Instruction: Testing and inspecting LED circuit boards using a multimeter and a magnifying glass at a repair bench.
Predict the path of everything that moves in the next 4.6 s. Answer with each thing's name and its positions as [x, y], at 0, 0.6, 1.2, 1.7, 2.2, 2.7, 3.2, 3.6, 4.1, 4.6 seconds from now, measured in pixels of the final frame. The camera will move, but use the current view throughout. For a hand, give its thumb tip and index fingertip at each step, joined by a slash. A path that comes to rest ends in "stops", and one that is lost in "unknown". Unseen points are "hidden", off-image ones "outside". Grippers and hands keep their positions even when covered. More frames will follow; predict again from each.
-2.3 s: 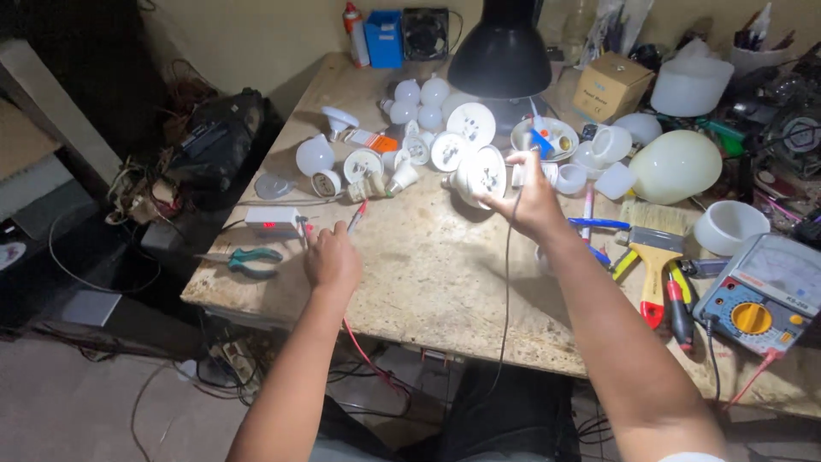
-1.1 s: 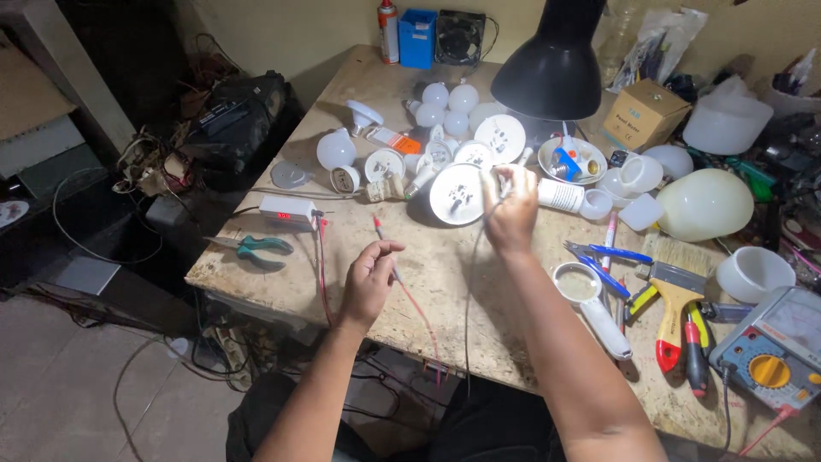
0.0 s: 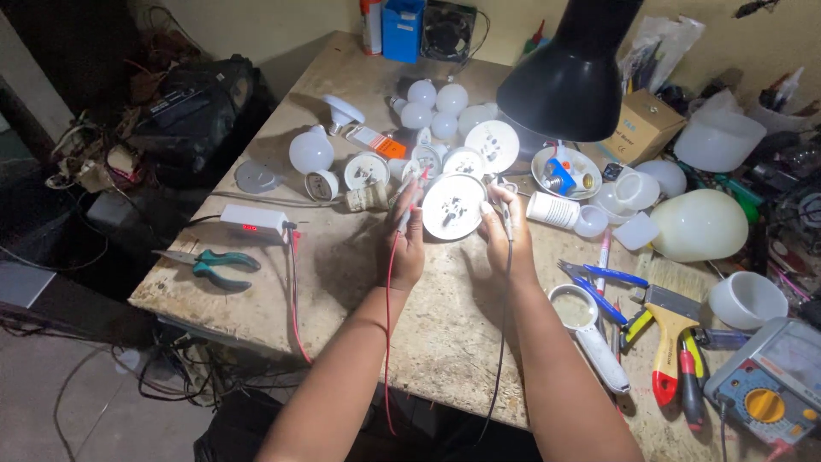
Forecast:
open white LED bulb with exposed circuit board: [453, 207] [454, 219] [453, 219] [460, 220] [462, 218] [479, 218] [486, 210] [471, 214] [460, 215] [457, 214]
red-tipped test probe: [407, 212] [396, 208] [401, 221] [401, 222] [403, 221] [415, 227] [420, 228] [403, 224] [408, 217] [410, 215]
black-tipped test probe: [504, 213] [534, 217] [526, 222] [517, 228] [522, 228] [522, 229] [542, 221] [529, 225] [514, 223] [510, 223]
left hand: [418, 206]/[417, 179] [400, 209]/[402, 190] [417, 214]/[414, 208] [422, 212]/[421, 208] [422, 215]/[421, 211] [435, 219]/[436, 216] [441, 221]/[441, 218] [423, 215]/[423, 212] [427, 209]/[428, 207] [431, 207]/[431, 204]
right hand: [486, 205]/[493, 187] [519, 197]/[523, 180] [492, 206]/[496, 199] [483, 209]/[487, 205] [490, 211]/[491, 206] [494, 208]/[495, 206] [520, 201]/[520, 198] [497, 205]/[496, 202] [489, 211]/[491, 204] [483, 212]/[485, 202]

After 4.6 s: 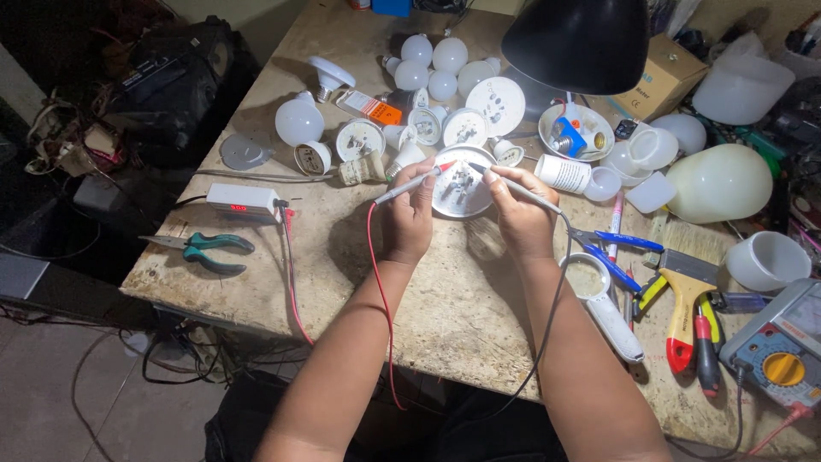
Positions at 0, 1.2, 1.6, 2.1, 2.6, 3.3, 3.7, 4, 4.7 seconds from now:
open white LED bulb with exposed circuit board: [460, 182] [463, 182] [465, 181] [460, 182] [459, 184] [446, 186] [439, 188] [441, 187] [461, 181]
left hand: [432, 175]/[431, 172] [438, 173]/[436, 169] [430, 174]/[432, 171] [422, 171]/[425, 169] [425, 169]/[427, 167] [419, 172]/[421, 166] [413, 173]/[417, 169] [417, 172]/[420, 167] [425, 165]/[427, 162]

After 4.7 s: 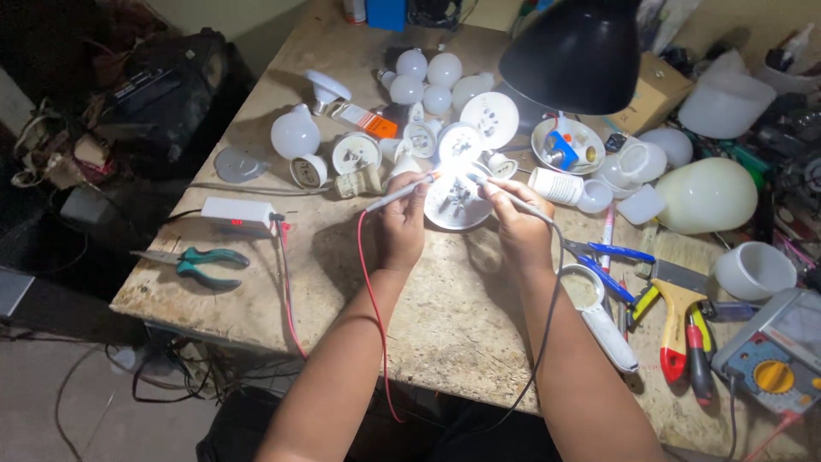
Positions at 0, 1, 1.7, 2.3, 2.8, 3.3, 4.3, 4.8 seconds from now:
right hand: [483, 187]/[487, 176] [495, 184]/[495, 179] [493, 185]/[493, 179] [492, 187]/[493, 180] [494, 186]/[495, 179] [490, 187]/[492, 180] [501, 184]/[501, 178] [499, 184]/[500, 178]

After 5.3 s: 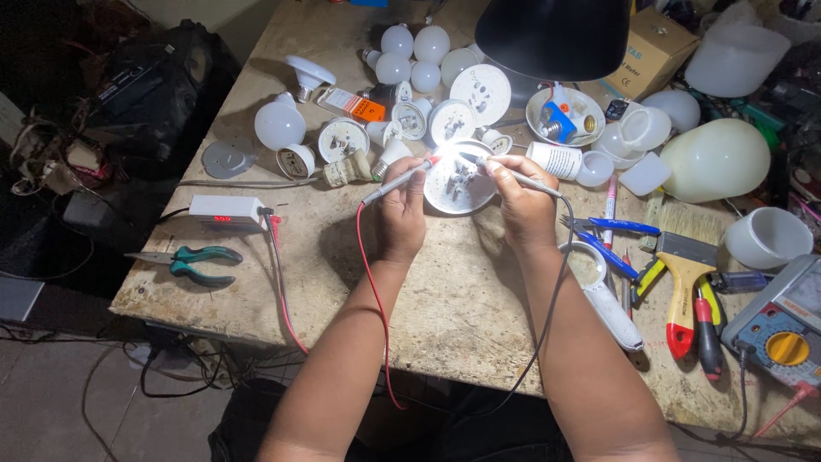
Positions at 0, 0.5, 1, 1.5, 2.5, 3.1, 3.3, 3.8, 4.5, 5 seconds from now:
left hand: [426, 170]/[428, 165] [414, 176]/[416, 169] [404, 180]/[410, 172] [411, 175]/[414, 168] [418, 170]/[420, 163] [421, 167]/[422, 161] [415, 172]/[417, 166] [411, 174]/[414, 167] [417, 171]/[420, 164] [426, 166]/[427, 161]

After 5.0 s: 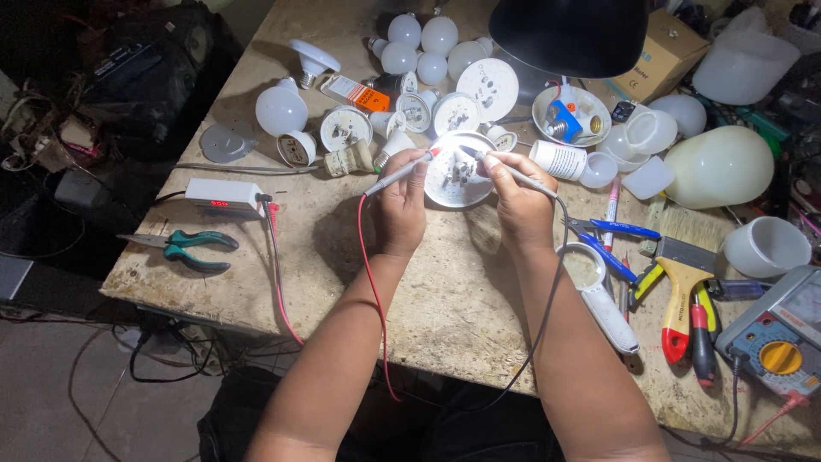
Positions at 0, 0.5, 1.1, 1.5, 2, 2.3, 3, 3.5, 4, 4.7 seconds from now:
left hand: [430, 159]/[432, 154] [403, 169]/[407, 163] [414, 170]/[416, 163] [414, 169]/[416, 162] [417, 165]/[418, 157] [415, 168]/[417, 160] [426, 161]/[429, 155] [426, 160]/[429, 154] [416, 166]/[419, 159] [415, 169]/[418, 162]

